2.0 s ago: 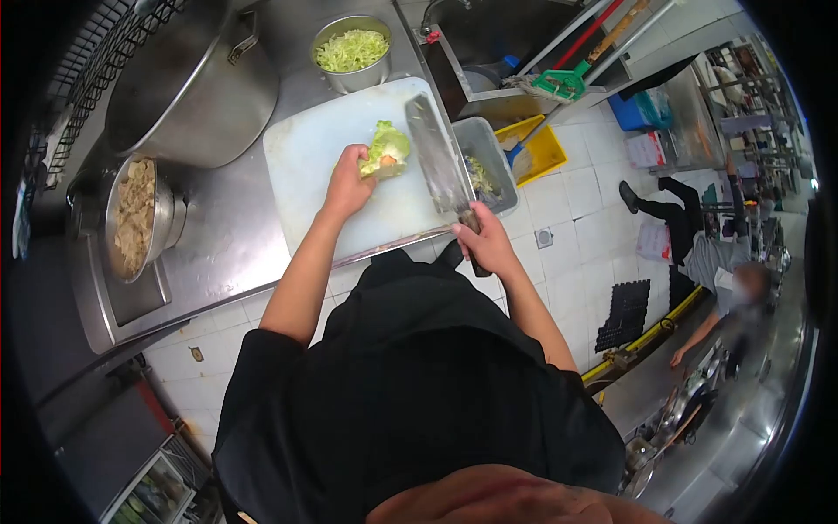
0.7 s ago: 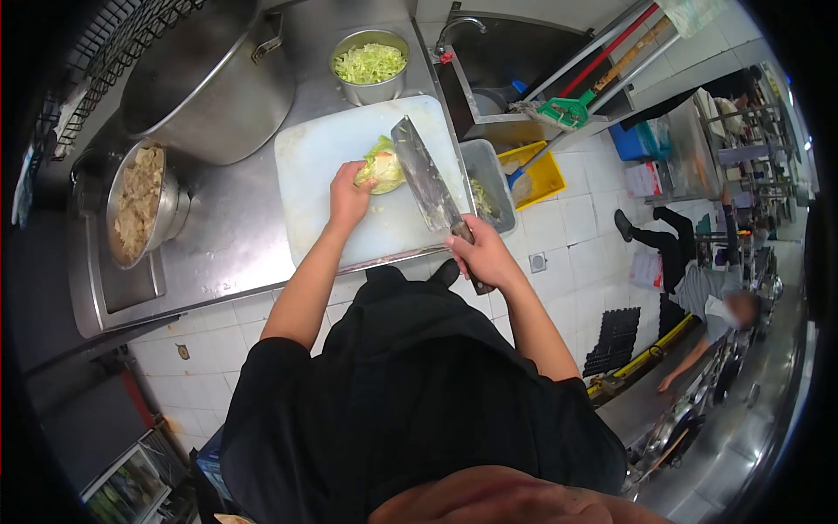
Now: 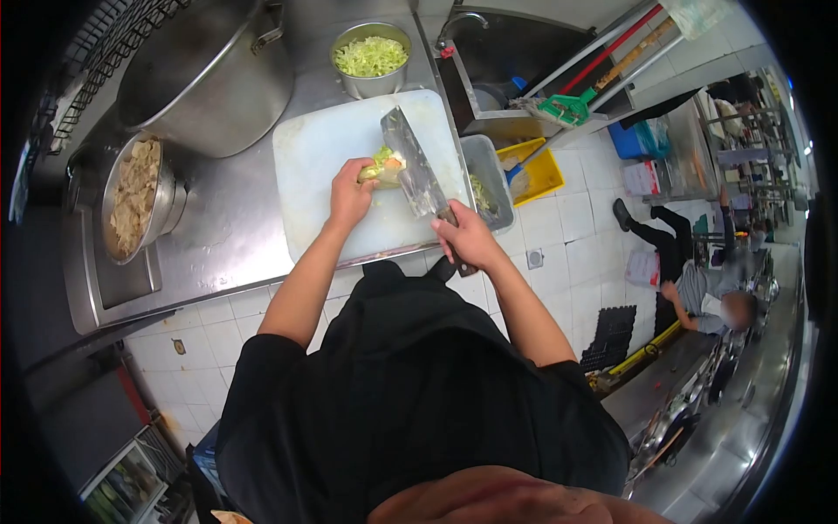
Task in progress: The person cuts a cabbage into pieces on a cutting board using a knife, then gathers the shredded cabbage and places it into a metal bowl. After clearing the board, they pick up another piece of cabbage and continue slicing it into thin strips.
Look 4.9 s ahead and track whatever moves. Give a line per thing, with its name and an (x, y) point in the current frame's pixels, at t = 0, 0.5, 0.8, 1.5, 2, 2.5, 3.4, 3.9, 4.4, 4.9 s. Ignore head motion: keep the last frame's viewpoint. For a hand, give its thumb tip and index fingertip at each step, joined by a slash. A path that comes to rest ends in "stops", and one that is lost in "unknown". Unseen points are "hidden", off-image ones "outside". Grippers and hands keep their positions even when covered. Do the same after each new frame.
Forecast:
cleaver with dark handle: (418, 173) (408, 163) (412, 161) (434, 166) (426, 158) (431, 158) (406, 166) (447, 166) (440, 187) (436, 185)
cabbage piece: (384, 168) (385, 165) (393, 163) (412, 158) (409, 154) (406, 159) (390, 180) (396, 169) stops
left hand: (374, 181)/(370, 165) (375, 179)/(370, 163) (378, 175)/(376, 160) (409, 171)/(409, 155) (407, 171)/(408, 155) (402, 167)/(398, 151) (394, 181)/(392, 164) (378, 186)/(368, 172) (381, 188)/(373, 174) (383, 188)/(378, 174)
right hand: (432, 222)/(434, 218) (411, 211)/(416, 210) (416, 204)/(419, 203) (447, 236)/(459, 217) (425, 213)/(438, 204) (434, 211)/(443, 205) (435, 210)/(437, 198) (459, 216)/(460, 210) (460, 238)/(456, 230) (454, 233)/(454, 230)

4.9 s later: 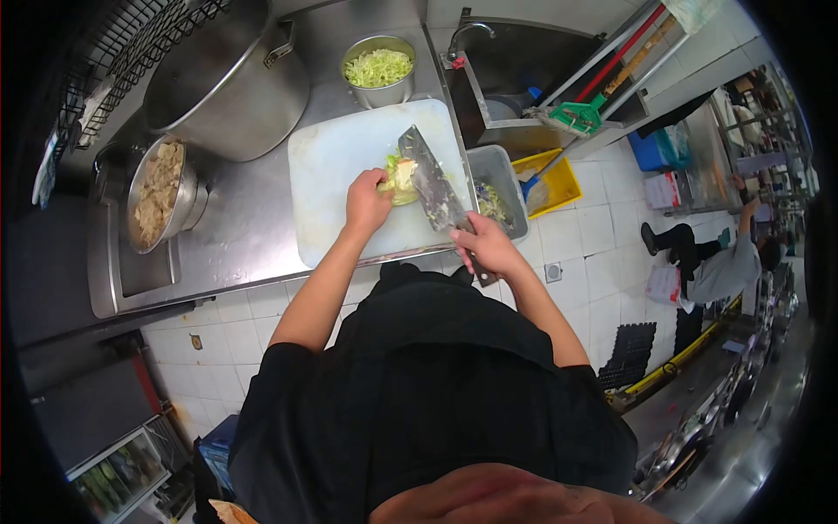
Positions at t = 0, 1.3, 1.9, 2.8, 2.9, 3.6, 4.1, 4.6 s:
cleaver with dark handle: (435, 189) (432, 180) (467, 198) (453, 209) (458, 216) (457, 215) (461, 222) (462, 212)
pale cabbage core: hidden (397, 152) (384, 154) (385, 159) (386, 160) (380, 122) (512, 171) hidden
left hand: (389, 193)/(383, 179) (404, 189)/(389, 141) (390, 174)/(387, 148) (380, 171)/(387, 145) (385, 171)/(392, 143) (389, 138)/(386, 110) (504, 180)/(525, 151) (371, 183)/(351, 152)
right hand: (452, 235)/(453, 233) (442, 223)/(443, 218) (474, 244)/(475, 234) (456, 253)/(462, 248) (459, 254)/(465, 250) stops

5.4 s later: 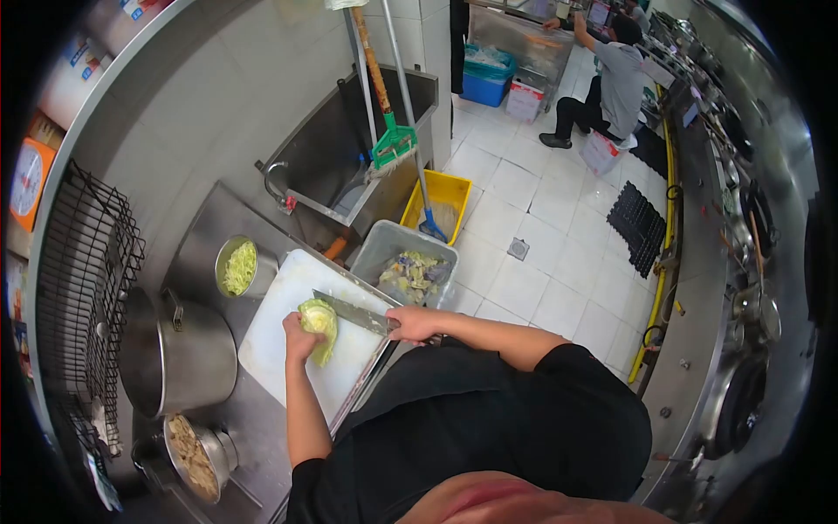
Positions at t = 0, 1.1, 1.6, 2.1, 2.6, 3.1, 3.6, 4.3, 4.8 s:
cleaver with dark handle: (360, 316) (335, 291) (326, 297) stops
cabbage piece: (318, 327) (300, 347) (299, 354) (301, 342) (287, 353) (301, 350) (312, 362) (327, 361) hidden
left hand: (322, 339)/(304, 319) (321, 366)/(309, 341) (293, 358)/(282, 344) (311, 351)/(296, 323) (299, 352)/(288, 330) (304, 339)/(290, 333) (328, 367)/(285, 353) (337, 358)/(317, 355) (348, 358)/(333, 352)
right hand: (389, 339)/(393, 331) (370, 320)/(357, 302) (366, 327)/(343, 312) (372, 329)/(346, 317) (371, 328)/(344, 317) (336, 361)/(313, 332) (332, 353)/(314, 352) (335, 350)/(323, 355) (304, 372)/(295, 368)

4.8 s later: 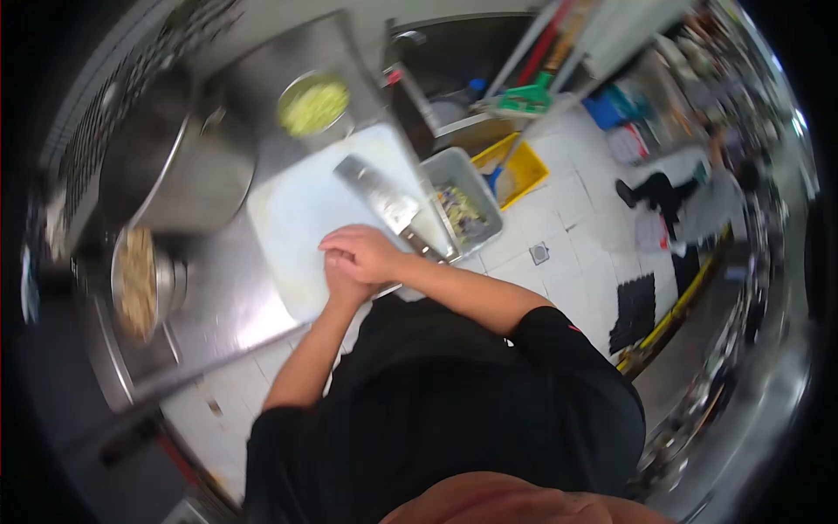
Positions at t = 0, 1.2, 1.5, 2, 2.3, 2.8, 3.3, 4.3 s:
cleaver with dark handle: (382, 198) (382, 198) (382, 198) (382, 198) (380, 196) (380, 203) (366, 212) (360, 210)
cabbage piece: hidden (357, 259) (357, 258) (347, 242) (346, 241) (367, 240) stops
left hand: (375, 267)/(366, 252) (371, 279)/(355, 253) (352, 286)/(342, 257) (338, 240)/(327, 227) (330, 235)/(313, 218) (358, 253)/(353, 224) (358, 252)/(351, 219) (353, 248)/(351, 220)
right hand: (335, 263)/(325, 252) (344, 236)/(334, 229) (381, 255)/(361, 234) (389, 254)/(381, 230) (410, 250)/(406, 226) (407, 245)/(412, 226) (404, 258)/(413, 251) (394, 252)/(399, 242)

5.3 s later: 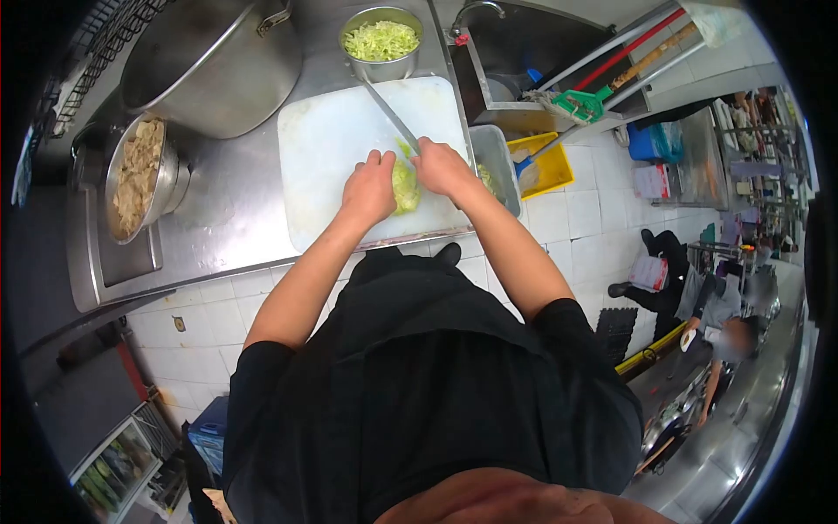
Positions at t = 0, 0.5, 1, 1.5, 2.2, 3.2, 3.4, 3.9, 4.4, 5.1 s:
cleaver with dark handle: (397, 122) (396, 120) (391, 122) (391, 123) (417, 160) (435, 166) (430, 170) (423, 168) (407, 149) (404, 166)
left hand: (382, 193)/(387, 163) (375, 176)/(379, 156) (391, 145)/(393, 146) (377, 141)/(376, 140) (392, 165)/(389, 158) (382, 202)/(382, 179) (395, 232)/(401, 214) (391, 183)/(384, 168) stops
right hand: (414, 161)/(423, 152) (411, 156)/(423, 146) (405, 168)/(417, 156) (403, 164)/(415, 156) (438, 218)/(445, 203) (452, 224)/(459, 214) (447, 229)/(454, 217) (440, 229)/(448, 220) (426, 201)/(434, 191) (429, 215)/(436, 200)

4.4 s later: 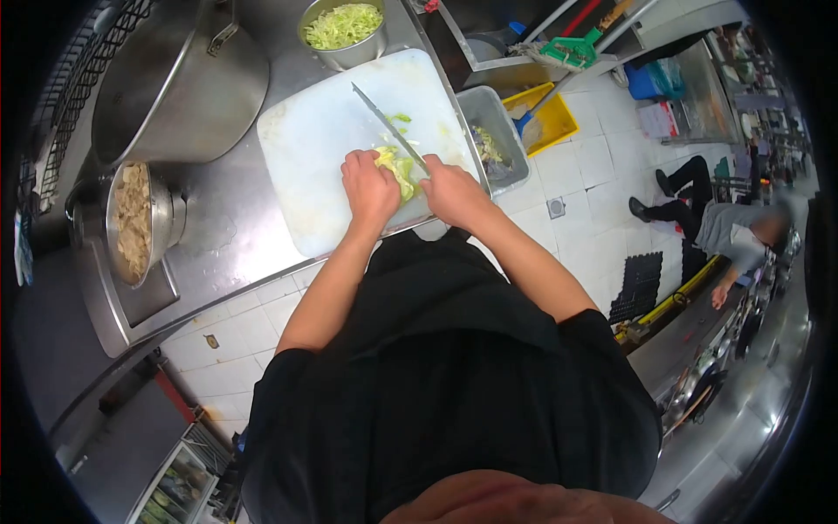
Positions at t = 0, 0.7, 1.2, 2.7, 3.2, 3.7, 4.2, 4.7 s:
cleaver with dark handle: (393, 131) (393, 149) (384, 138) (393, 150) (393, 149) (398, 159) (398, 159) (390, 137)
left hand: (381, 170)/(374, 156) (380, 169)/(375, 155) (378, 169)/(374, 155) (377, 168)/(374, 154) (377, 169)/(373, 154) (376, 169)/(372, 156) (375, 170)/(371, 157) (404, 200)/(376, 158)
right hand: (423, 182)/(430, 170) (429, 195)/(434, 178) (426, 184)/(429, 166) (433, 197)/(440, 182) (435, 195)/(438, 183) (437, 211)/(444, 195) (439, 211)/(444, 195) (426, 186)/(428, 169)

